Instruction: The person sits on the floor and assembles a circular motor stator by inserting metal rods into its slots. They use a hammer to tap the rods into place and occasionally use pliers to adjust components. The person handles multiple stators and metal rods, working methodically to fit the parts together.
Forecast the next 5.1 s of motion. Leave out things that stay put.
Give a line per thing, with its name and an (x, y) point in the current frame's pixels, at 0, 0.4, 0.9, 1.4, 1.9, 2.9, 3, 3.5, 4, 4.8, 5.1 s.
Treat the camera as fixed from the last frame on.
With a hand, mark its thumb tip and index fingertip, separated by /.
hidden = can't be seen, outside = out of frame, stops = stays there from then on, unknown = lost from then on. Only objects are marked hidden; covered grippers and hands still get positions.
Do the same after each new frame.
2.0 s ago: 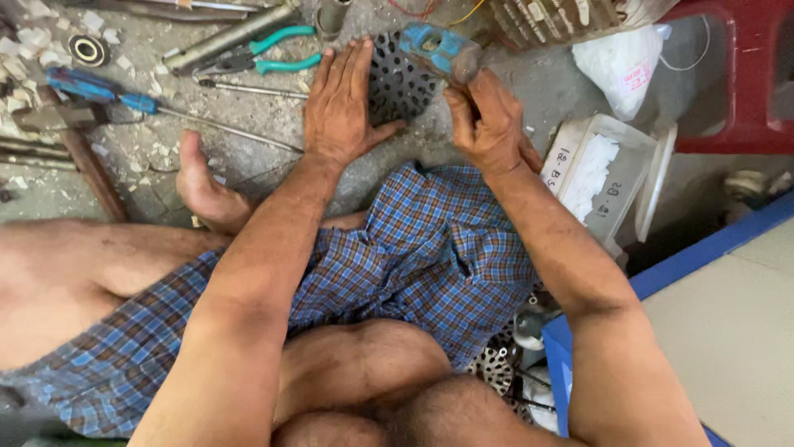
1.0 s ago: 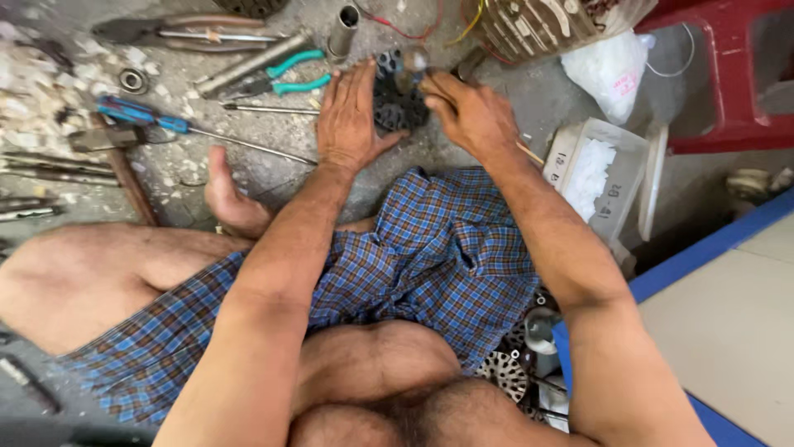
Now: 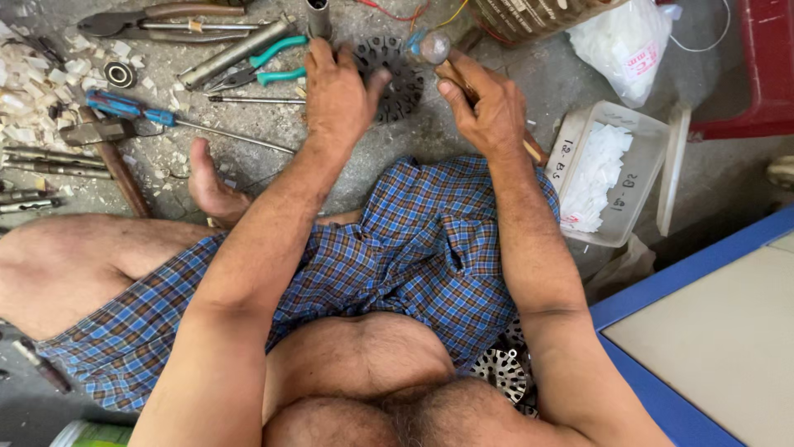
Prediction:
round slotted stator core: (390, 79) (389, 78) (388, 82) (387, 78) (382, 81) (316, 151) (304, 155) (307, 134) hidden hidden hidden
blue-headed hammer with wooden handle: (459, 79) (442, 78) (435, 89) (436, 79) (500, 77) (454, 44) stops
steel shaft rod: (52, 155) (52, 155) (52, 155) (52, 155) (52, 155) (52, 155) (52, 155) (52, 155) (52, 155) (19, 139) (28, 76)
left hand: (385, 79)/(341, 49) (399, 125)/(355, 42) (399, 128)/(352, 42) (399, 123)/(352, 36) (393, 135)/(364, 37) (295, 178)/(284, 141) (283, 178)/(276, 156) (284, 160)/(269, 144) (296, 148)/(299, 146) (323, 117)/(315, 98) (301, 113)/(299, 105)
right hand: (440, 84)/(448, 53) (426, 92)/(431, 61) (417, 90)/(422, 67) (416, 82)/(422, 54) (475, 81)/(487, 42) (354, 135)/(354, 115) (339, 142)/(337, 118) (336, 137)/(333, 123) (120, 123)/(91, 101) outside outside

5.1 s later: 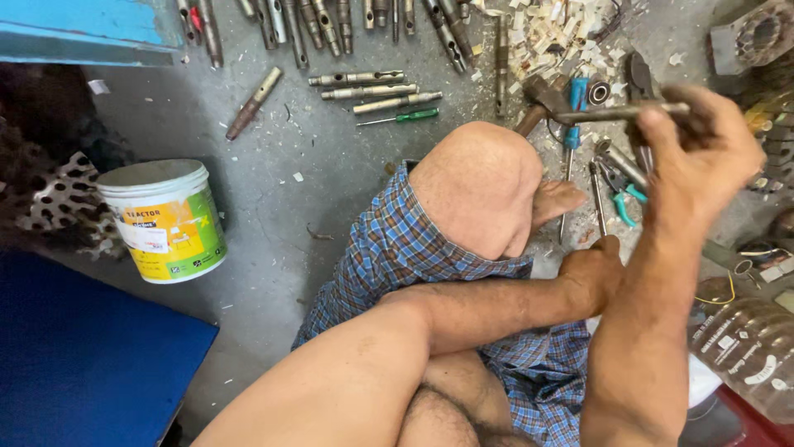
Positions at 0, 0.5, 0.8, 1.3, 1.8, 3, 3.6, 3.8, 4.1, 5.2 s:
round slotted stator core: hidden hidden hidden (639, 264) (666, 254) (711, 293) (690, 289) (681, 272) (687, 262) (729, 210)
steel shaft rod: (620, 113) (660, 299) (620, 318) (614, 310) (659, 302) (673, 308) (677, 317) (718, 353) (611, 318) hidden
left hand: (608, 283)/(602, 271) (617, 274)/(610, 269) (600, 272)/(599, 271) (630, 270)/(617, 252) (676, 261)/(661, 237) (715, 283)/(706, 267) (695, 266)/(691, 265) (681, 250)/(679, 250) (685, 254)/(683, 237) (728, 210)/(708, 189)
right hand: (649, 114)/(670, 92) (670, 329)/(683, 322) (621, 330)/(631, 325) (609, 337)/(622, 332) (657, 345)/(672, 329) (689, 312)/(710, 310) (695, 322)/(714, 324) (767, 410)/(780, 409) (657, 340)/(659, 333) (587, 53)/(601, 46)

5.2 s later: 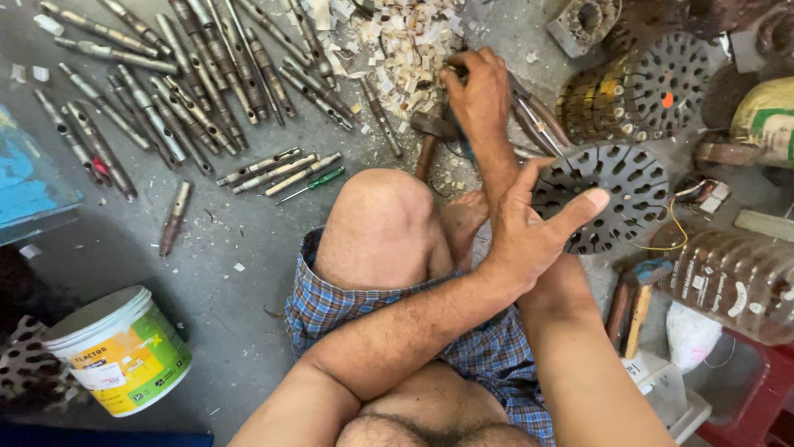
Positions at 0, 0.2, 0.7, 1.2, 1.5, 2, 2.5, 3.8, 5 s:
round slotted stator core: (600, 197) (597, 194) (593, 190) (605, 226) (607, 237) (609, 238) (613, 236) (576, 212) (565, 215)
small white insulation scrap: hidden (463, 59) (526, 122) (633, 249) (608, 248) (599, 247) (603, 244) hidden hidden
left hand: (598, 199)/(578, 181) (595, 196)/(575, 180) (573, 180)/(567, 167) (570, 201)/(582, 207) (583, 215)/(589, 212) (599, 226)/(595, 207) (606, 234)/(600, 211) (572, 205)/(565, 194) (546, 198)/(552, 202)
right hand: (444, 72)/(454, 61) (466, 74)/(473, 60) (542, 131)/(532, 119) (640, 259)/(643, 250) (615, 254)/(622, 246) (615, 252)/(647, 231) (613, 241)/(638, 236) (582, 222)/(591, 216) (577, 216)/(582, 208)

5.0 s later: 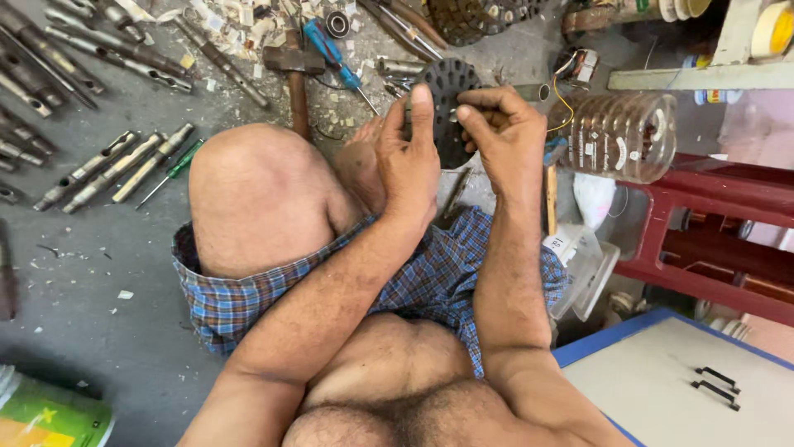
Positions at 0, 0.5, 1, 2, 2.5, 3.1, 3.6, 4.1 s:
round slotted stator core: (447, 112) (451, 108) (444, 116) hidden hidden (454, 118) (474, 123) (471, 127)
small yellowish insulation scrap: hidden hidden hidden hidden hidden outside (493, 132) (474, 133)
left hand: (421, 97)/(432, 101) (429, 88)/(431, 94) (443, 98)/(443, 92) (455, 116)/(456, 118) (455, 118)/(454, 121) (446, 84)/(442, 89) (449, 104)/(455, 106) (448, 111)/(453, 109)
right hand: (461, 111)/(464, 102) (462, 87)/(468, 71) outside outside outside outside (499, 136)/(500, 125) (481, 138)/(485, 134)

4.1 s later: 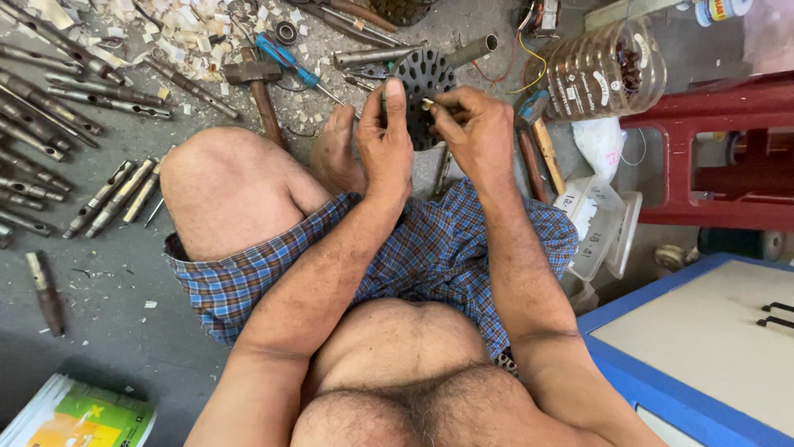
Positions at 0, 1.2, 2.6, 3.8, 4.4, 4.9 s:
round slotted stator core: (422, 98) (425, 101) (427, 109) stops
steel shaft rod: (442, 170) (442, 170) (492, 107) (470, 136) (467, 133) (463, 130)
left hand: (393, 89)/(403, 87) (398, 93)/(408, 91) (421, 110)/(409, 94) (419, 111)/(409, 99) (419, 109)/(416, 98) (420, 109)/(406, 98)
right hand: (435, 106)/(438, 101) (429, 106)/(435, 100) (487, 115)/(530, 106) (465, 143)/(491, 138) (459, 139)/(471, 129) (457, 136)/(474, 121)

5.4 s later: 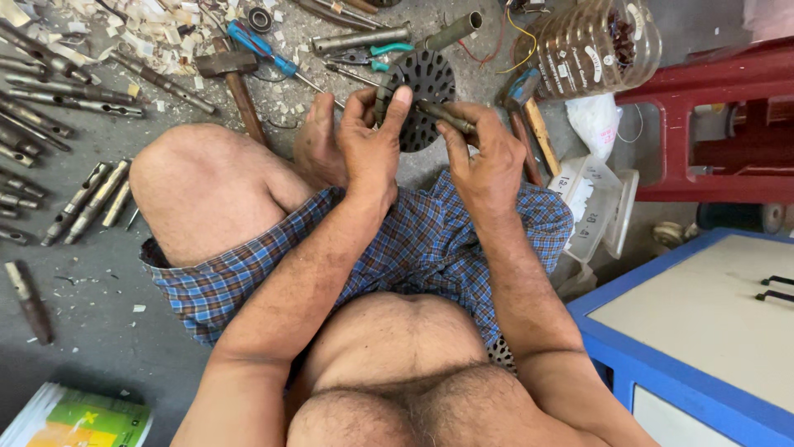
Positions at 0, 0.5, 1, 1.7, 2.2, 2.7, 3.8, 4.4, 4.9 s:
round slotted stator core: (417, 99) (422, 99) (424, 99) (422, 105) (420, 106) (430, 93) (432, 90) (434, 104) outside
steel shaft rod: (443, 115) (443, 117) (444, 116) (446, 118) (439, 115) (442, 115) (433, 106) (441, 113) outside
left hand: (402, 94)/(391, 92) (417, 96)/(397, 91) (414, 94)/(402, 89) (421, 101)/(399, 98) (413, 101)/(399, 99) (421, 104)/(404, 95) (424, 103)/(408, 92) (403, 91)/(398, 85) outside
right hand: (441, 124)/(455, 108) (430, 118)/(448, 105) (445, 129)/(460, 107) (434, 115)/(449, 117) (441, 126)/(451, 109) (441, 121)/(454, 130) (437, 117)/(448, 126) (498, 121)/(496, 114) (579, 9)/outside

